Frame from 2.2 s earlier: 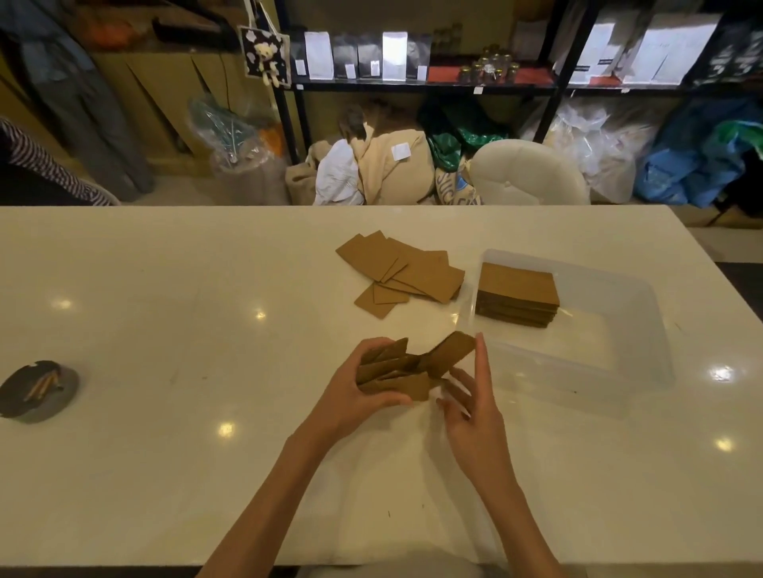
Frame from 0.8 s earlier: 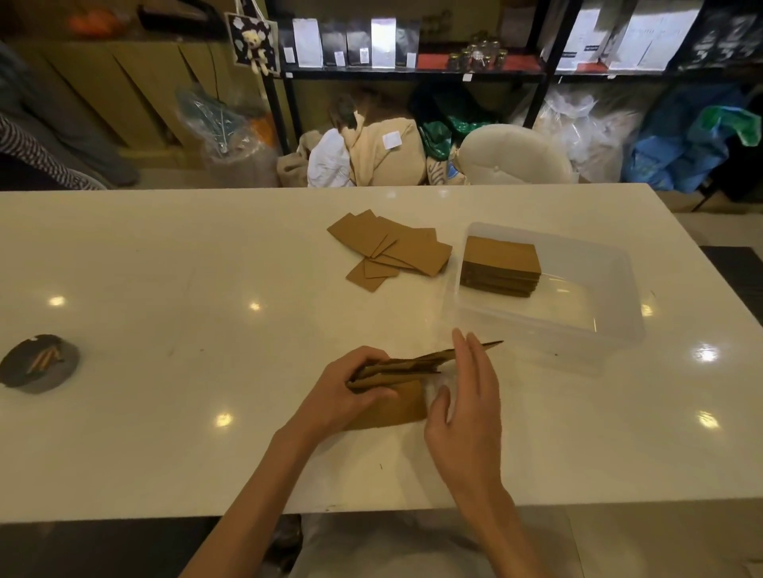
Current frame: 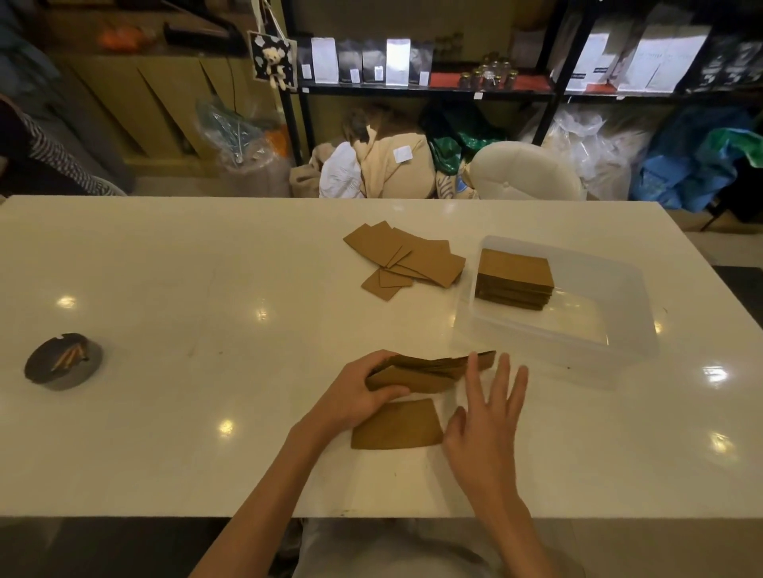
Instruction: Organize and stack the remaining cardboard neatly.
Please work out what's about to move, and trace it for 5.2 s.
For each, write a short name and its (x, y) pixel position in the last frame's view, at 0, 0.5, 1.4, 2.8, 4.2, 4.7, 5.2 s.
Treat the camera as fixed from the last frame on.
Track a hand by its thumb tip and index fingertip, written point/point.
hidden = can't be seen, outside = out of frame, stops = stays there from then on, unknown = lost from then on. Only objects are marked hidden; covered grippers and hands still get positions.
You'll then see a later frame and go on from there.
bunch of brown cardboard sleeves: (417, 373) (407, 366) (402, 402) (419, 371) (454, 317) (446, 307) (478, 266)
left hand: (409, 383)/(411, 360) (406, 378)/(398, 343) (397, 415)/(397, 366) (381, 346)/(402, 342) (425, 281)/(447, 290) (408, 273)/(417, 270) (449, 231)/(454, 232)
right hand: (458, 407)/(476, 354) (423, 391)/(449, 344) (415, 433)/(425, 369) (451, 351)/(449, 338) (513, 282)/(495, 261) (496, 290)/(468, 282) (493, 268)/(504, 243)

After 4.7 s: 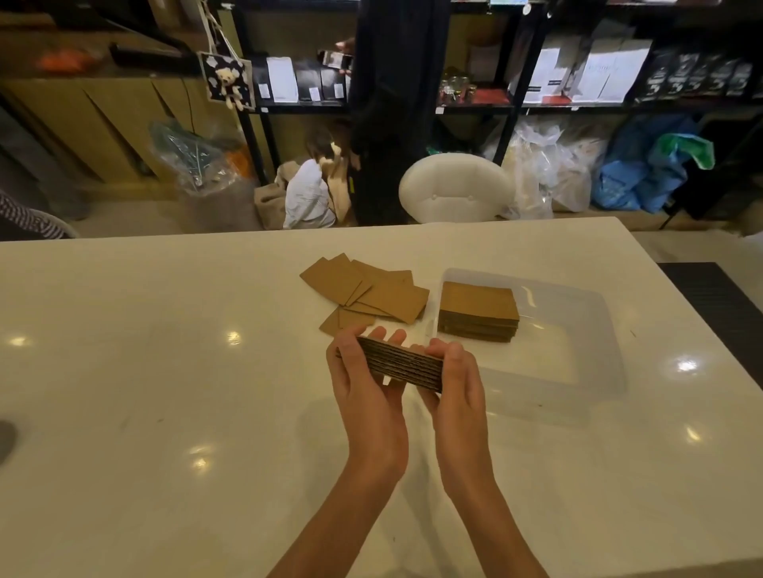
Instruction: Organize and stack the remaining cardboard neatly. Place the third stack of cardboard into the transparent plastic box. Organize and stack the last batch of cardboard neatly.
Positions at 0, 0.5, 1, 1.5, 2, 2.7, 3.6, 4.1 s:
bunch of brown cardboard sleeves: (402, 364) (438, 308) (486, 343) (470, 354) (477, 350) stops
bunch of brown cardboard sleeves: (364, 292) (364, 292) (364, 292) (364, 292) (364, 292) (367, 303) (356, 404) (390, 459)
left hand: (354, 335)/(368, 325) (401, 279)/(408, 276) (447, 328)/(440, 300) (442, 349)/(434, 307) (381, 286)/(383, 271) (369, 306)/(364, 287) (353, 410)/(319, 358) (392, 466)/(346, 433)
right hand: (452, 348)/(422, 339) (450, 319)/(460, 290) (497, 339)/(509, 345) (493, 356)/(507, 366) (496, 314)/(488, 312) (373, 285)/(387, 279) (345, 362)/(357, 346) (396, 460)/(405, 392)

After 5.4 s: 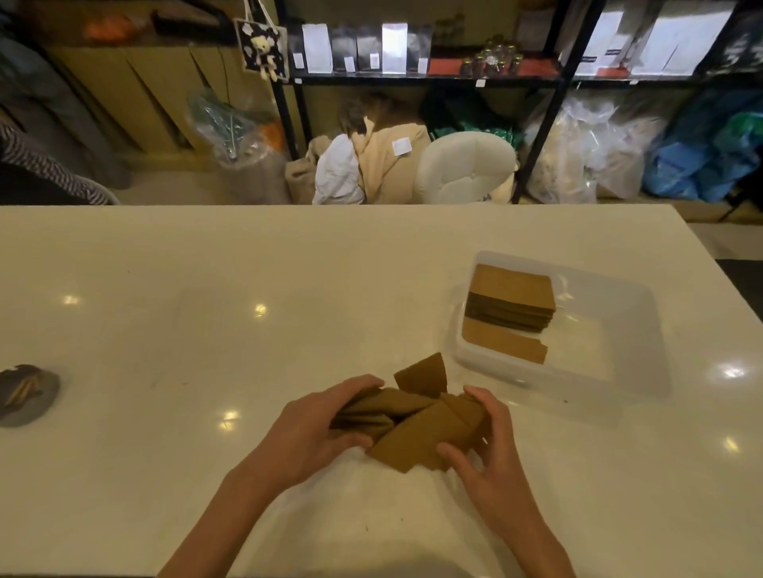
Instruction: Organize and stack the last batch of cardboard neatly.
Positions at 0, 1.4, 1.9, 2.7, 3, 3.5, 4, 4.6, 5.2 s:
bunch of brown cardboard sleeves: (411, 420) (403, 410) (407, 426) (401, 405) (398, 406) (396, 400) (406, 395) (413, 392) (404, 393)
left hand: (378, 438)/(385, 381) (385, 425)/(385, 377) (403, 459)/(405, 403) (392, 427)/(388, 391) (399, 429)/(391, 395) (393, 422)/(377, 380) (374, 367)/(382, 362) (377, 362)/(394, 359) (362, 344)/(382, 366)
right hand: (437, 443)/(464, 388) (434, 441)/(471, 398) (417, 443)/(437, 399) (445, 419)/(456, 368) (405, 427)/(430, 378) (412, 384)/(427, 368) (445, 376)/(443, 361) (451, 375)/(446, 353) (401, 402)/(416, 373)

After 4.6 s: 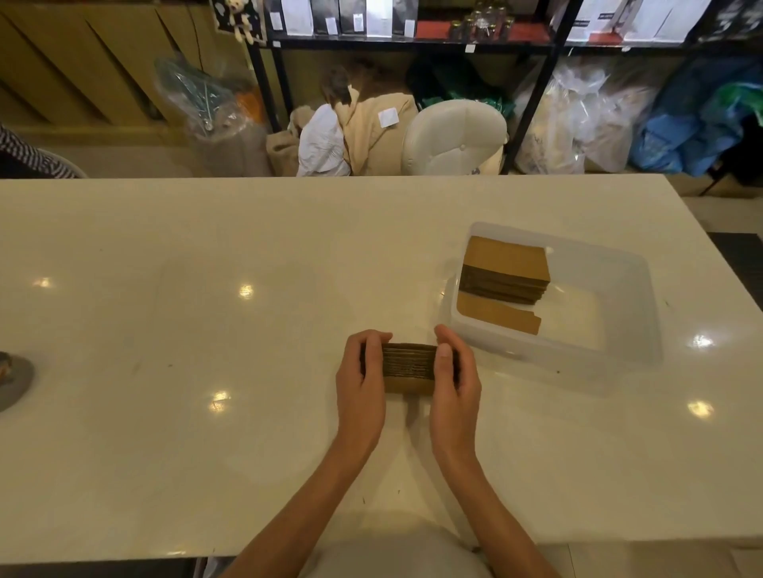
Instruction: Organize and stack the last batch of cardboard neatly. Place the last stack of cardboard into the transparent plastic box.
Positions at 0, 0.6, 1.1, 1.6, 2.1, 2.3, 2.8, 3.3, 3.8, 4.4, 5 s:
bunch of brown cardboard sleeves: (409, 367) (401, 368) (345, 313) (369, 360) (403, 373) (401, 370) (401, 375) (485, 294) (556, 229) (547, 280) (504, 303)
left hand: (370, 338)/(388, 335) (355, 320)/(376, 342) (300, 270)/(338, 259) (337, 314)/(371, 330) (368, 353)/(375, 345) (361, 339)/(372, 339) (352, 346)/(372, 333) (456, 267)/(451, 250) (520, 238)/(529, 214) (476, 272)/(475, 229) (475, 297)/(476, 227)
right hand: (446, 349)/(441, 327) (396, 377)/(411, 348) (443, 333)/(461, 287) (389, 345)/(391, 340) (440, 347)/(432, 333) (437, 343)/(429, 331) (440, 351)/(432, 326) (480, 305)/(542, 246) (548, 248)/(572, 208) (552, 299)/(565, 278) (510, 307)/(533, 303)

